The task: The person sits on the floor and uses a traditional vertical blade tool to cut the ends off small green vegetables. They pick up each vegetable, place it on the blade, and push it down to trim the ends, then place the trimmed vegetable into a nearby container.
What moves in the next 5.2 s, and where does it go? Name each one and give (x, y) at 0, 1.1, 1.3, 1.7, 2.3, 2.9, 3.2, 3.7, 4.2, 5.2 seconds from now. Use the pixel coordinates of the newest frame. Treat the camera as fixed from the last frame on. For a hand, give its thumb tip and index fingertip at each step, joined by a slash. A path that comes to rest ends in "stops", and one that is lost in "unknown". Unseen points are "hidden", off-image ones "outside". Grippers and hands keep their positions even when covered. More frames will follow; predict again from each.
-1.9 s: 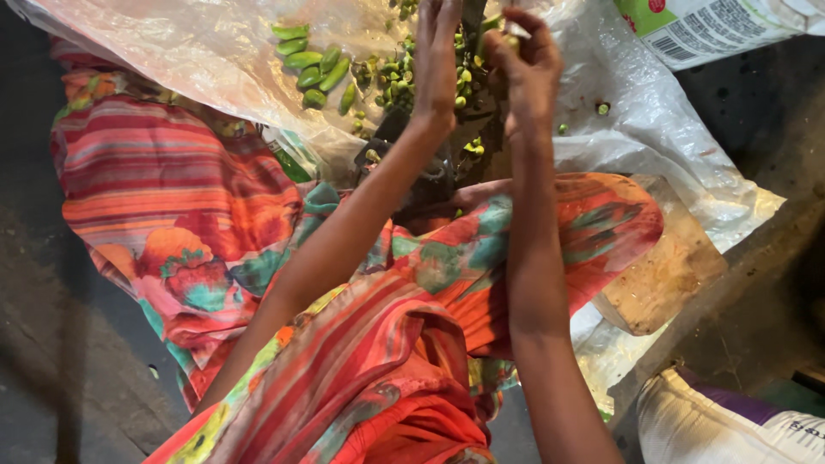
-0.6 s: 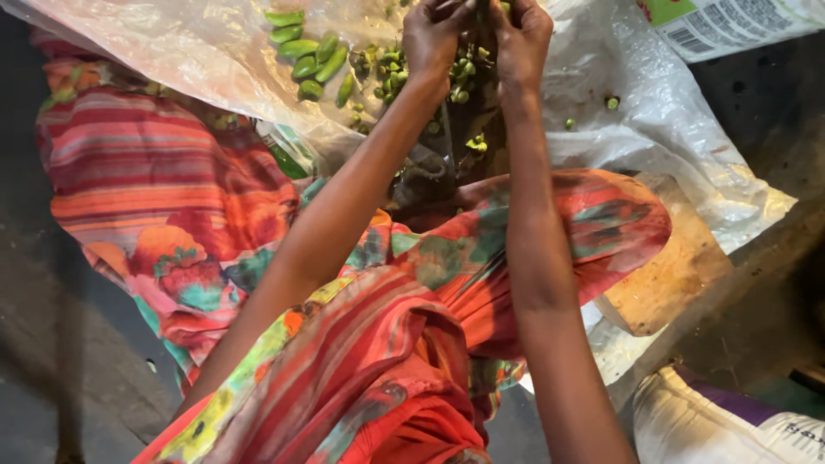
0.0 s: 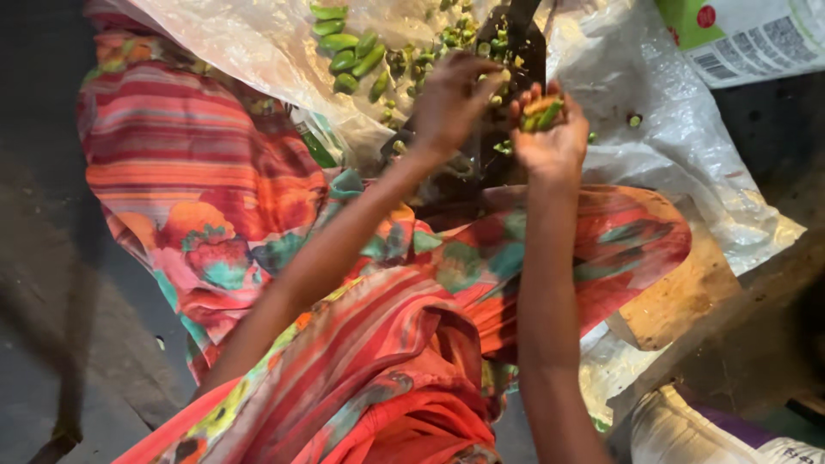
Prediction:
long green gourd: (369, 61) (478, 84) (496, 103) (548, 31) (540, 27) (554, 18) (545, 27) (531, 41) (530, 32) (529, 14)
left hand: (490, 81)/(487, 65) (454, 88)/(463, 72) (473, 96)/(472, 76) (496, 27)/(499, 6) (504, 22)/(499, 18) (518, 7)/(518, 0) (511, 13)/(506, 11) (512, 40)/(514, 26) (520, 23)/(516, 11) (513, 9)/outside
right hand: (567, 93)/(556, 88) (542, 86)/(547, 62) (500, 112)/(511, 79) (554, 40)/(560, 19) (536, 29)/(542, 25) (551, 17)/(562, 2) (537, 19)/(546, 16) (538, 45)/(546, 25) (543, 23)/(545, 8) (541, 8)/outside

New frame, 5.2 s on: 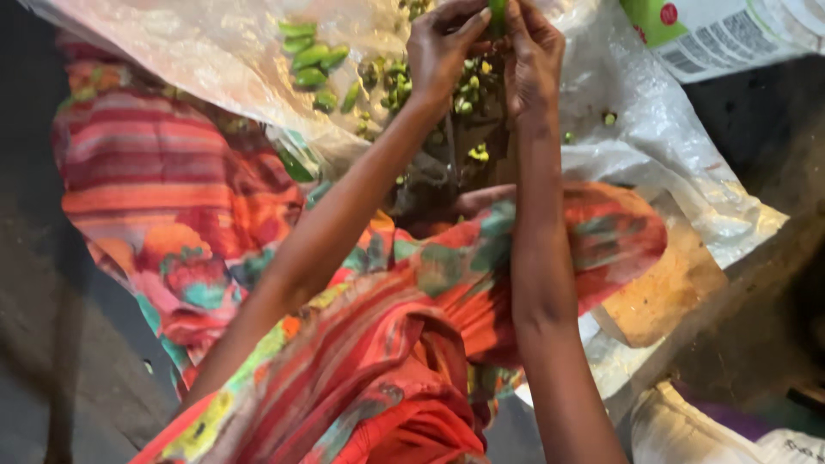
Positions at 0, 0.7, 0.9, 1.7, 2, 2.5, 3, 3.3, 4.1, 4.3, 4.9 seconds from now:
long green gourd: (498, 13) (492, 25) (493, 24) (492, 51) (463, 54) (498, 23) (493, 28) (490, 31) (508, 33) (499, 40) (528, 30)
left hand: (485, 11)/outside (472, 17)/(478, 10) (487, 14)/(486, 2) (479, 43)/(478, 38) (437, 20)/(458, 14) (483, 21)/(486, 8) (487, 5)/(474, 12) (471, 13)/(472, 13) (472, 8)/(462, 26) (470, 12)/(472, 18) (477, 18)/(477, 12)
right hand: (512, 8)/outside (500, 26)/(502, 2) (502, 21)/outside (511, 31)/(500, 32) (502, 39)/(505, 43) (506, 26)/(511, 7) (526, 1)/(522, 9) (504, 13)/(499, 9) (513, 19)/(521, 9) (506, 16)/(507, 13) (501, 15)/(502, 11)

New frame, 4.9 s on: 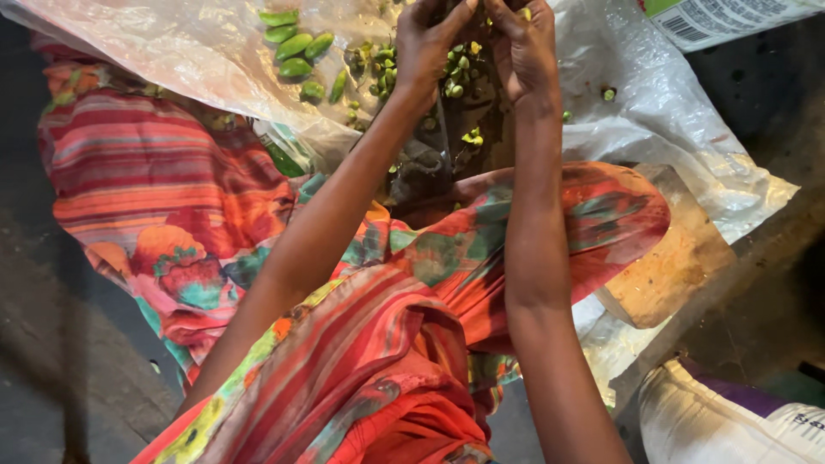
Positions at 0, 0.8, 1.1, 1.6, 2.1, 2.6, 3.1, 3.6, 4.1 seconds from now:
long green gourd: (522, 14) (507, 61) (518, 113) hidden hidden hidden hidden hidden hidden
slender green gourd: (294, 45) (294, 45) (294, 45) (294, 45) (311, 64) (467, 97) (507, 21) (485, 44) (501, 15)
left hand: (468, 3)/outside (446, 28)/(455, 16) (461, 56)/(461, 25) (310, 67)/(298, 53) (319, 57)/(300, 44) (461, 91)/(453, 69) (481, 13)/outside (463, 34)/(459, 26) (478, 8)/(478, 4)
right hand: outside (532, 32)/(516, 31) (550, 93)/(534, 92) outside (634, 13)/outside (483, 89)/(492, 67) (509, 17)/outside (490, 31)/(499, 24) (514, 9)/outside

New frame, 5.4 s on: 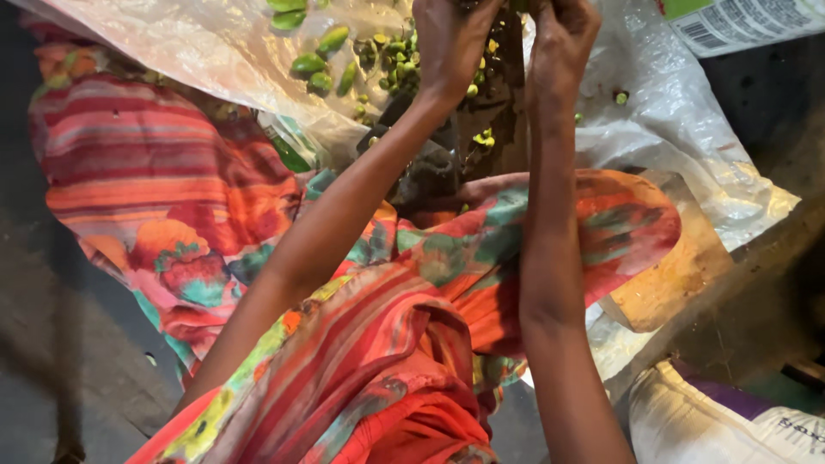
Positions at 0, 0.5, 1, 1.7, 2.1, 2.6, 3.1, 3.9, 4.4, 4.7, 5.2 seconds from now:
slender green gourd: (518, 5) hidden hidden (494, 6) (493, 5) (491, 3) (491, 8) (483, 31) (447, 54) (504, 38) outside
left hand: (493, 2)/outside (487, 5)/(476, 2) (477, 5)/outside outside outside/(480, 1) outside (467, 1)/outside (478, 11)/(477, 4) (429, 8)/outside (450, 7)/outside outside
right hand: outside (544, 6)/outside (545, 6)/outside (520, 1)/(510, 6) outside outside (495, 17)/outside (499, 11)/(496, 1) (490, 37)/(493, 28) (477, 33)/(482, 22) outside

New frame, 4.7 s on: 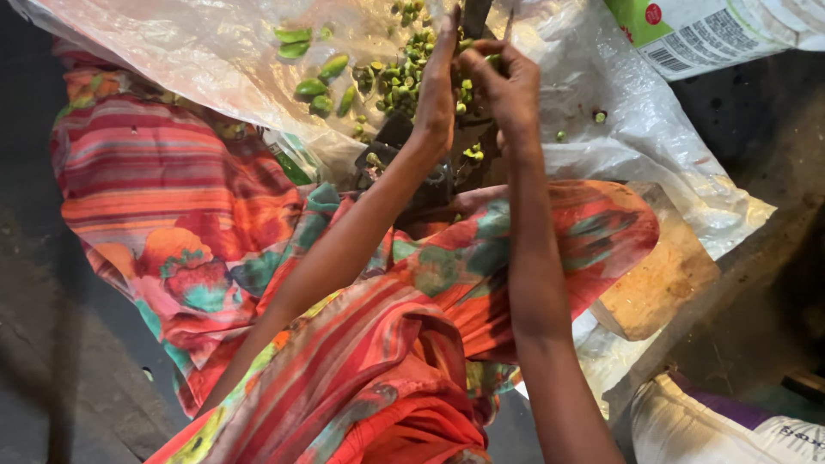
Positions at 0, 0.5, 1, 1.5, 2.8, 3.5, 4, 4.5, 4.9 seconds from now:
slender green gourd: (494, 62) (488, 26) (479, 36) (511, 81) hidden hidden hidden hidden hidden
small green gourd: (333, 67) (333, 67) (333, 67) (333, 67) (491, 103) (518, 26) (497, 32) (495, 46) (496, 37)
left hand: (443, 35)/(460, 19) (480, 21)/(480, 4) (464, 24)/(459, 22) (501, 70)/(494, 50) (480, 111)/(466, 63) (481, 24)/(478, 19) (481, 23)/(480, 13) (467, 50)/(467, 46) (484, 36)/(484, 25)
right hand: (468, 57)/(473, 48) (496, 23)/(498, 5) (494, 24)/(489, 14) (535, 40)/(499, 49) (495, 112)/(498, 86) (508, 30)/(515, 22) (507, 25)/(518, 16) (494, 44)/(501, 37) (501, 46)/(508, 24)

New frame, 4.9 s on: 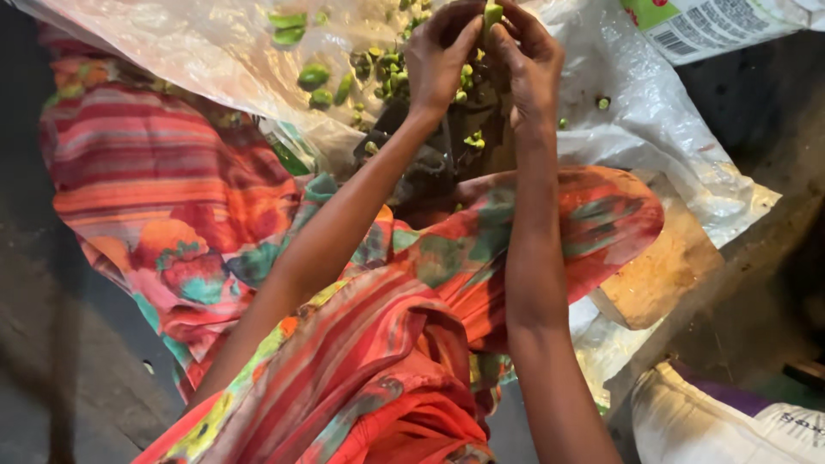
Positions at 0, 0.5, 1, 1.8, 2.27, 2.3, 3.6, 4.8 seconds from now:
small green gourd: (491, 22) (478, 25) (467, 27) (458, 19) (483, 38) (491, 36) hidden hidden
left hand: (478, 21)/(479, 8) (481, 13)/(476, 11) (456, 22)/(458, 17) (476, 13)/(470, 2) (474, 35)/(473, 25) (477, 40)/(476, 30) (468, 6)/(451, 24) (323, 91)/(318, 70)
right hand: (497, 30)/(503, 7) (514, 13)/(517, 4) (484, 19)/(478, 10) (502, 17)/(504, 3) (499, 26)/(496, 16) (505, 26)/(501, 17) (520, 14)/(530, 15) (615, 47)/(597, 49)

